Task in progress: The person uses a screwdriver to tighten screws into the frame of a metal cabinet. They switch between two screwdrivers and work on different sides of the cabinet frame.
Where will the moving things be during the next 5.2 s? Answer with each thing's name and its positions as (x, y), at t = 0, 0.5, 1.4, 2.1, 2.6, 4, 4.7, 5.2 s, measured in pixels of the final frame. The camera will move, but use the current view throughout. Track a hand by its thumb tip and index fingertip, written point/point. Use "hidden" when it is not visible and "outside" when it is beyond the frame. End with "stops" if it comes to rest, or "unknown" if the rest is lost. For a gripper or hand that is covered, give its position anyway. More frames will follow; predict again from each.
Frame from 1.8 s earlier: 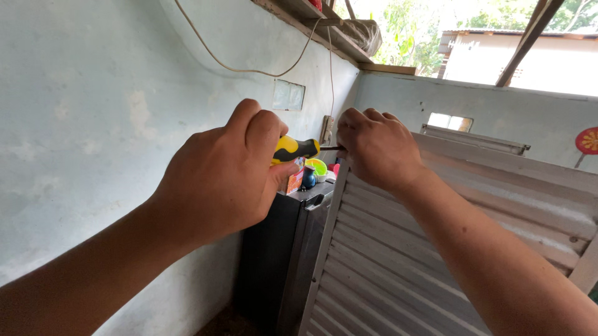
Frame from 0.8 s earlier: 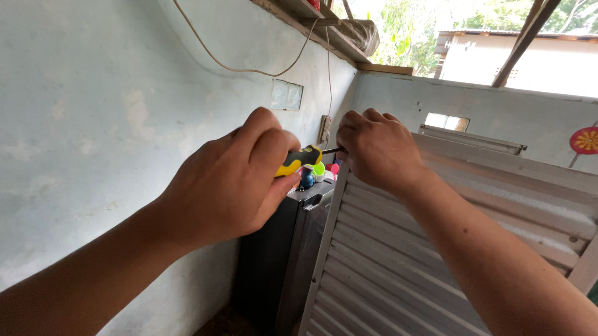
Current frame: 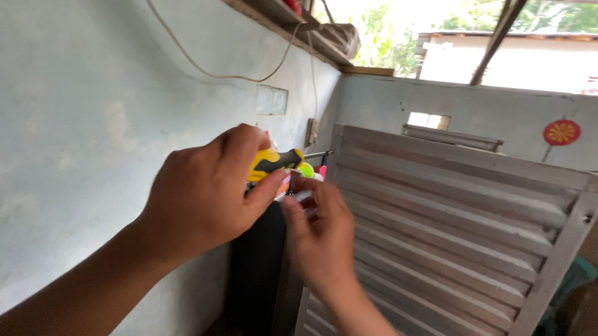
yellow and black screwdriver: (280, 161) (257, 166) (265, 157) (262, 157) (272, 145) (307, 148) (296, 149) (298, 149)
left hand: (285, 177)/(261, 142) (244, 178)/(243, 134) (330, 152)/(323, 147) (329, 154)/(325, 142) (330, 149)/(321, 145) (328, 149)/(321, 145) (336, 146)/(327, 145) (336, 149)/(333, 139)
right hand: (284, 199)/(295, 181) (272, 172)/(270, 142) (266, 184)/(229, 146) (254, 182)/(198, 155) (231, 175)/(199, 137) (259, 195)/(252, 166) (250, 186)/(231, 157) (257, 178)/(260, 161)

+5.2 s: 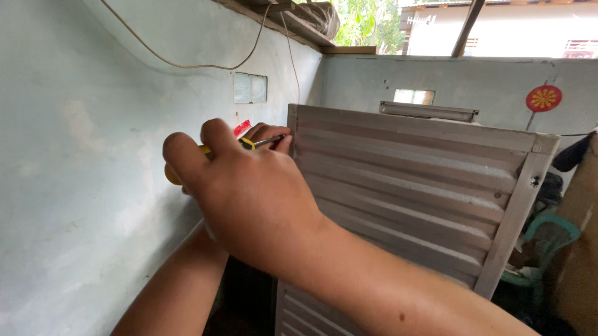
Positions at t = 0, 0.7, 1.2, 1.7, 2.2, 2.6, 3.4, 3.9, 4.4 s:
yellow and black screwdriver: (242, 145) (250, 145) (257, 142) (203, 172) (299, 177) (233, 250) outside outside outside
left hand: (293, 140)/(290, 131) (295, 144)/(289, 134) (296, 140)/(286, 138) (286, 136)/(281, 141) (232, 147)/(237, 142) (130, 247)/(142, 239) outside unknown
right hand: (199, 179)/(198, 161) (194, 189)/(190, 171) (204, 201)/(193, 190) (208, 213)/(169, 176) (289, 151)/(316, 135) (229, 222)/(253, 207) outside outside outside

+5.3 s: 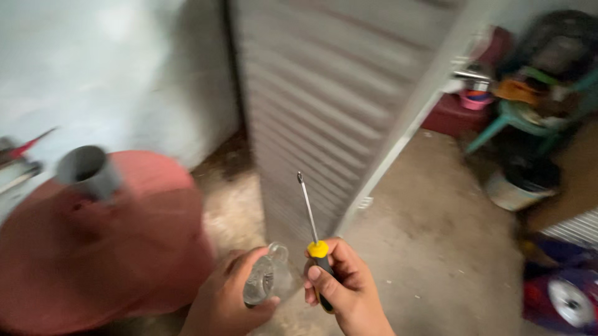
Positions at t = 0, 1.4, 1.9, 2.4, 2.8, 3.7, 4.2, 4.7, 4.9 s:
yellow and black screwdriver: (320, 256) (550, 66) (519, 19) (473, 10) (453, 7) (433, 19) (432, 23) (428, 7) (429, 12)
small clear cup of screws: (268, 277) (559, 33) outside outside outside (415, 27) (414, 29) hidden hidden
left hand: (271, 301)/(264, 246) (535, 68)/(533, 47) (509, 27)/(501, 12) (466, 17)/(458, 7) (443, 19)/(435, 11) (411, 44)/(403, 39) (412, 45)/(401, 40) outside outside
right hand: (313, 270)/(311, 258) (547, 69)/(543, 67) (519, 22)/(515, 22) (473, 11)/(470, 12) (452, 8)/(450, 9) (434, 20)/(431, 21) (433, 23)/(430, 25) (430, 10)/(427, 10) (433, 16)/(428, 14)

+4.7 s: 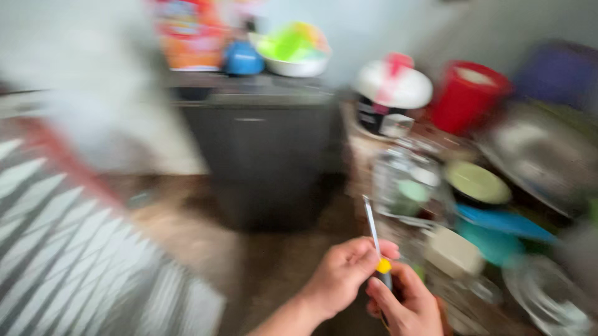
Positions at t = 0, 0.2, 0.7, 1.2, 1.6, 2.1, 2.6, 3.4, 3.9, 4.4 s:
yellow and black screwdriver: (383, 271) (302, 282) (103, 315) outside outside hidden hidden hidden hidden hidden
left hand: (374, 254)/(387, 255) (278, 289)/(291, 288) outside unknown
right hand: (374, 284)/(375, 273) (291, 302)/(295, 284) (90, 314)/(90, 300) outside outside unknown

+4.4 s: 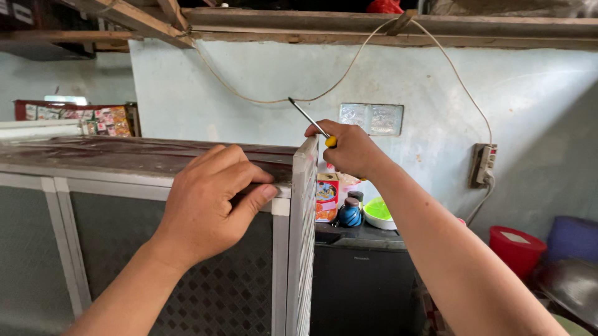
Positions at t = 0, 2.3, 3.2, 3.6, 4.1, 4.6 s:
yellow and black screwdriver: (330, 141) (254, 139) (256, 141) (261, 144) (291, 152) (351, 191)
left hand: (272, 192)/(263, 185) (255, 123)/(244, 114) (254, 123)/(248, 122) (252, 127)/(248, 127) (282, 150)/(279, 138) (330, 220)/(324, 225)
right hand: (334, 155)/(311, 136) (251, 144)/(240, 135) (240, 153)/(232, 139) (242, 158)/(235, 142) (281, 144)/(276, 146) (323, 193)/(325, 206)

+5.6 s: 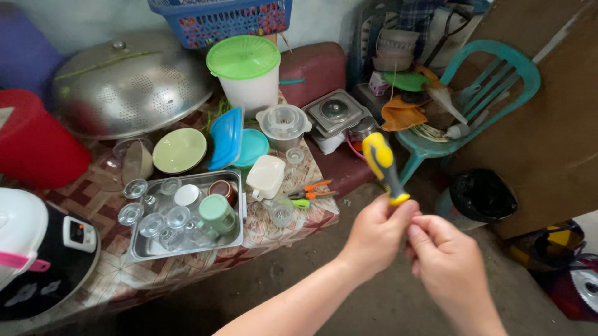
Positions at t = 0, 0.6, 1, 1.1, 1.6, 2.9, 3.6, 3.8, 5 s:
yellow and black screwdriver: (389, 177) (344, 192) (320, 205) (321, 206) (306, 206) hidden hidden hidden hidden
lime green screwdriver: (299, 203) (299, 203) (299, 203) (299, 203) hidden (469, 275) hidden hidden hidden
left hand: (411, 205)/(414, 210) (301, 209)/(309, 195) (294, 209)/(304, 193) (296, 211)/(306, 195) (334, 213)/(336, 212) (549, 256)/(559, 240) unknown
right hand: (413, 227)/(403, 225) (365, 212)/(364, 215) (342, 215)/(342, 216) (340, 215)/(339, 215) (347, 222)/(350, 217) (496, 265)/(523, 248) unknown

